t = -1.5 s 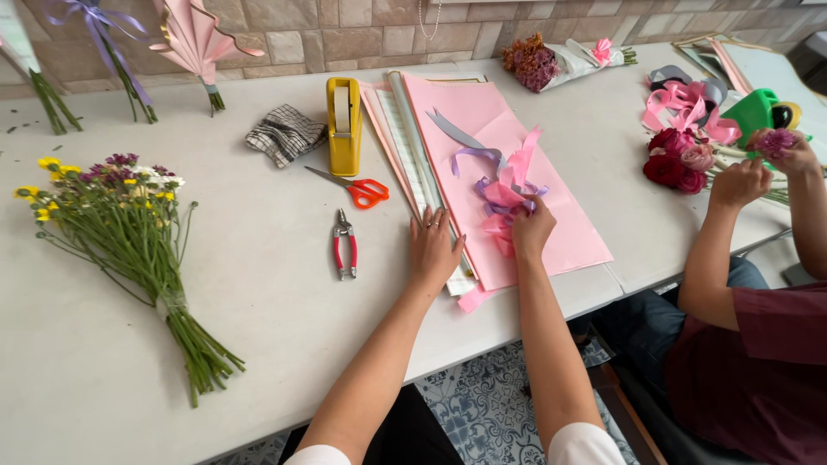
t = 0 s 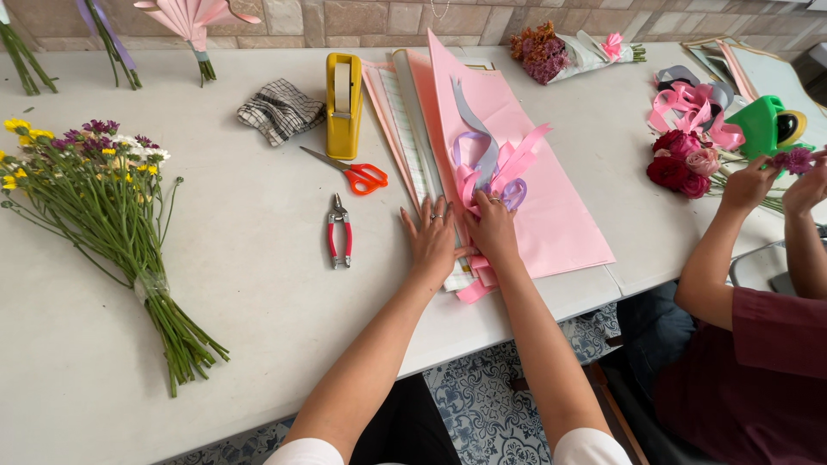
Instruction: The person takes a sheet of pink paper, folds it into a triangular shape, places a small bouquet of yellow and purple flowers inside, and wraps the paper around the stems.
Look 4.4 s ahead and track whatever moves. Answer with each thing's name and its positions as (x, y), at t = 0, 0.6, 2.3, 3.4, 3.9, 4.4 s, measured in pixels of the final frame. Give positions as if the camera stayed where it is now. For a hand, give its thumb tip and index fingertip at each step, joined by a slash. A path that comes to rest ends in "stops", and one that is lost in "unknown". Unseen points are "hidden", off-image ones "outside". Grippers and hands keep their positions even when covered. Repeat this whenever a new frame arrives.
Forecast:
bouquet of yellow and purple flowers: (110, 230) (110, 230) (110, 230) (110, 230) (122, 203) (134, 176)
pink wrapping paper sheet: (517, 168) (504, 160) (89, 427) outside outside (26, 452)
bunch of pink, purple and grey ribbons: (488, 174) (478, 179) (471, 269) stops
left hand: (470, 251)/(451, 207) (467, 229)/(461, 219) outside outside outside outside
right hand: (469, 213)/(475, 207) (487, 203)/(490, 210) (571, 218)/(560, 203) outside/(16, 424) (161, 258)/(172, 237) (210, 253)/(223, 226)

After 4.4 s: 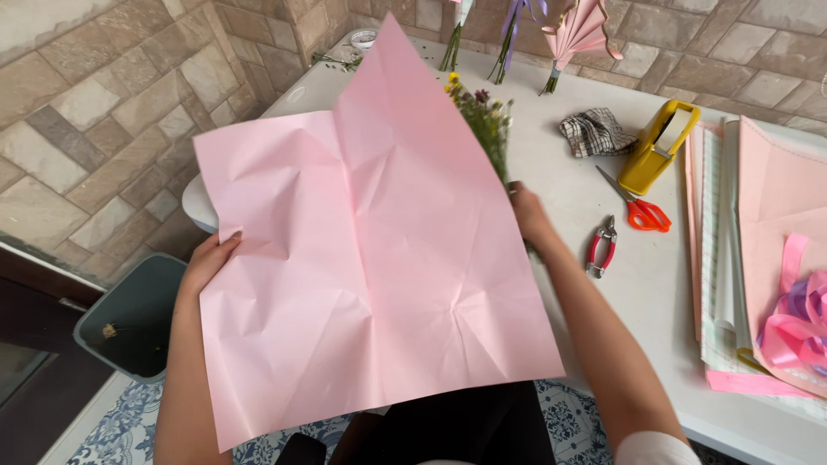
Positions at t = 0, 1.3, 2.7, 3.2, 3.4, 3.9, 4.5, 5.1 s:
bouquet of yellow and purple flowers: (488, 139) (539, 157) stops
pink wrapping paper sheet: (364, 265) (397, 256) (401, 203) (398, 202) (399, 199) (396, 202) (401, 201) (403, 204)
left hand: (246, 237)/(239, 233) (260, 286)/(312, 270) (291, 195)/(282, 201) (271, 202)/(263, 202) (271, 205)/(268, 196) (326, 210)/(334, 191) (391, 256)/(402, 229) (290, 227)/(292, 208)
right hand: (502, 211)/(517, 198) (522, 365)/(477, 305) (542, 245)/(553, 247) (534, 234)/(552, 229) (545, 242)/(570, 244) (550, 240)/(574, 238) (382, 276)/(383, 236) (517, 264)/(529, 237)

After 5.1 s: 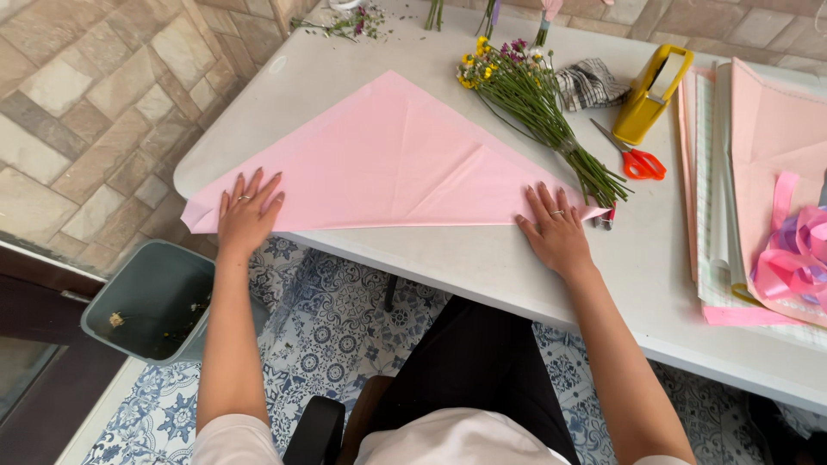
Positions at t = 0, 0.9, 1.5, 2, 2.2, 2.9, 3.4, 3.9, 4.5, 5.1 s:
bouquet of yellow and purple flowers: (535, 110) (548, 21) (402, 137) stops
pink wrapping paper sheet: (398, 168) (398, 161) (399, 165) (397, 168) (398, 169) (411, 144) (412, 129) (412, 142) (415, 142) (389, 105)
left hand: (285, 199)/(284, 180) (419, 218)/(448, 203) (415, 229)/(402, 193) (326, 226)/(290, 236) (332, 208)/(301, 224) (377, 159)/(341, 150) (382, 139)/(346, 123) (356, 157)/(354, 157) (375, 163)/(366, 166) (392, 174)/(393, 168)
right hand: (516, 221)/(526, 194) (579, 118)/(614, 100) (418, 202)/(442, 198) (498, 190)/(501, 220) (498, 179)/(500, 203) (444, 138)/(460, 132) (438, 129)/(455, 123) (449, 130)/(487, 136) (441, 132)/(462, 138) (391, 161)/(418, 122)

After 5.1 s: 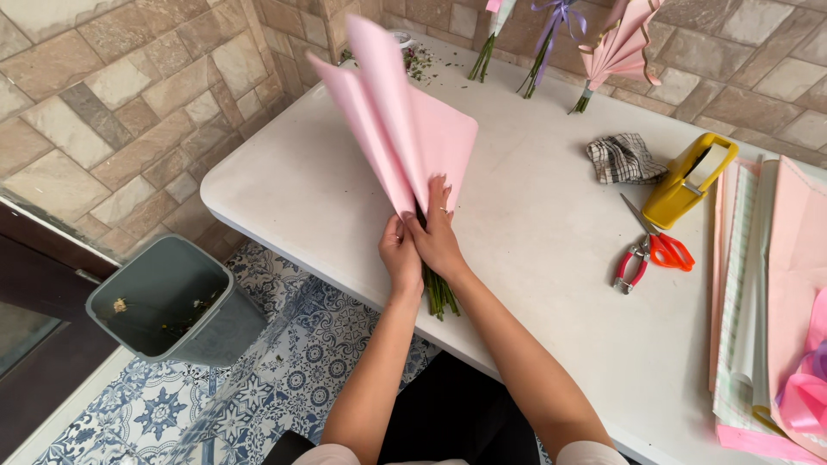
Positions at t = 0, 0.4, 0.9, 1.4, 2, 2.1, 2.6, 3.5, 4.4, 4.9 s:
bouquet of yellow and purple flowers: (438, 292) (438, 292) (438, 292) (438, 292) (438, 292) (438, 292) (418, 172) (419, 161) stops
pink wrapping paper sheet: (416, 152) (435, 170) (437, 177) (434, 181) (432, 197) (428, 202) (419, 203) (419, 207) (427, 202) (424, 191)
left hand: (408, 218)/(411, 211) (411, 218)/(402, 206) (402, 214)/(393, 214) (413, 219)/(378, 210) (389, 223)/(361, 223) (382, 223)/(341, 227) (388, 233)/(357, 210) (394, 234)/(359, 209) (398, 230)/(344, 190) (378, 222)/(315, 208)
right hand: (408, 209)/(442, 174) (449, 197)/(452, 191) (475, 209)/(465, 211) (457, 212)/(477, 200) (487, 200)/(544, 205) (502, 190)/(560, 185) (421, 253)/(446, 243) (410, 231)/(438, 223) (467, 250)/(469, 271) (464, 214)/(490, 231)

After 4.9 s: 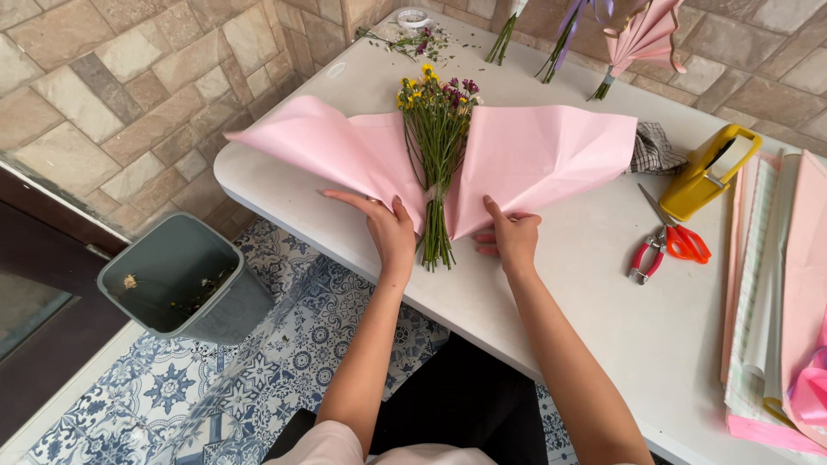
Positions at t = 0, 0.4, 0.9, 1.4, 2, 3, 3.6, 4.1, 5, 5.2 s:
pink wrapping paper sheet: (446, 174) (455, 169) (461, 170) (445, 185) (443, 189) (472, 181) (475, 179) stops
left hand: (398, 205)/(336, 188) (411, 196)/(358, 166) (406, 201)/(398, 153) (368, 203)/(307, 192) (350, 205)/(336, 204) (410, 163)/(385, 151) (450, 191)/(399, 170) (435, 194)/(414, 182) (444, 206)/(446, 173) (454, 199)/(455, 163)
right hand: (486, 199)/(510, 218) (466, 202)/(531, 194) (490, 212)/(561, 176) (465, 222)/(464, 198) (464, 222)/(477, 197) (464, 226)/(479, 199) (466, 226)/(479, 194) (451, 227)/(454, 200) stops

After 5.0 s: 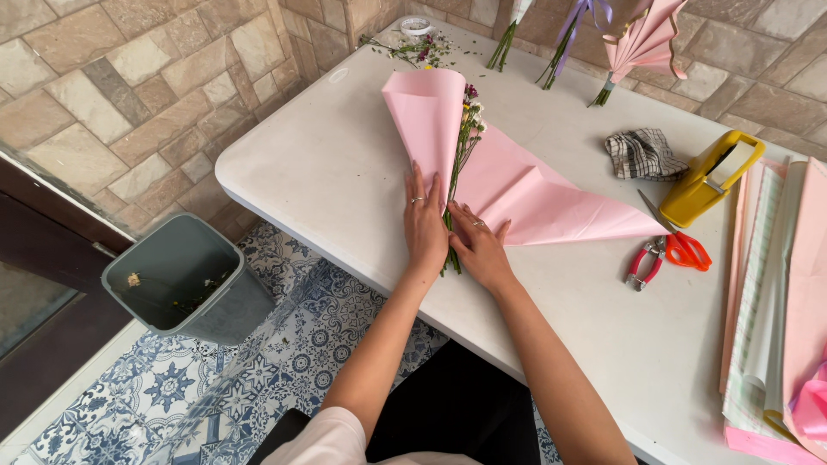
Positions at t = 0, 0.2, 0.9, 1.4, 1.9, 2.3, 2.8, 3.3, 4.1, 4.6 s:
left hand: (437, 210)/(438, 177) (447, 203)/(448, 167) (453, 196)/(464, 175) (457, 182)/(476, 163) (462, 159)/(480, 149) (462, 134)/(479, 127) (463, 122)/(477, 115) (447, 128)/(466, 114) (446, 212)/(463, 182) (444, 222)/(463, 185)
right hand: (447, 235)/(446, 205) (448, 234)/(446, 206) (443, 231)/(446, 208) (443, 233)/(454, 196) (444, 232)/(437, 205) (444, 231)/(436, 205) (445, 229)/(431, 210) (444, 233)/(429, 215) (444, 237)/(431, 222) (437, 238)/(434, 228)

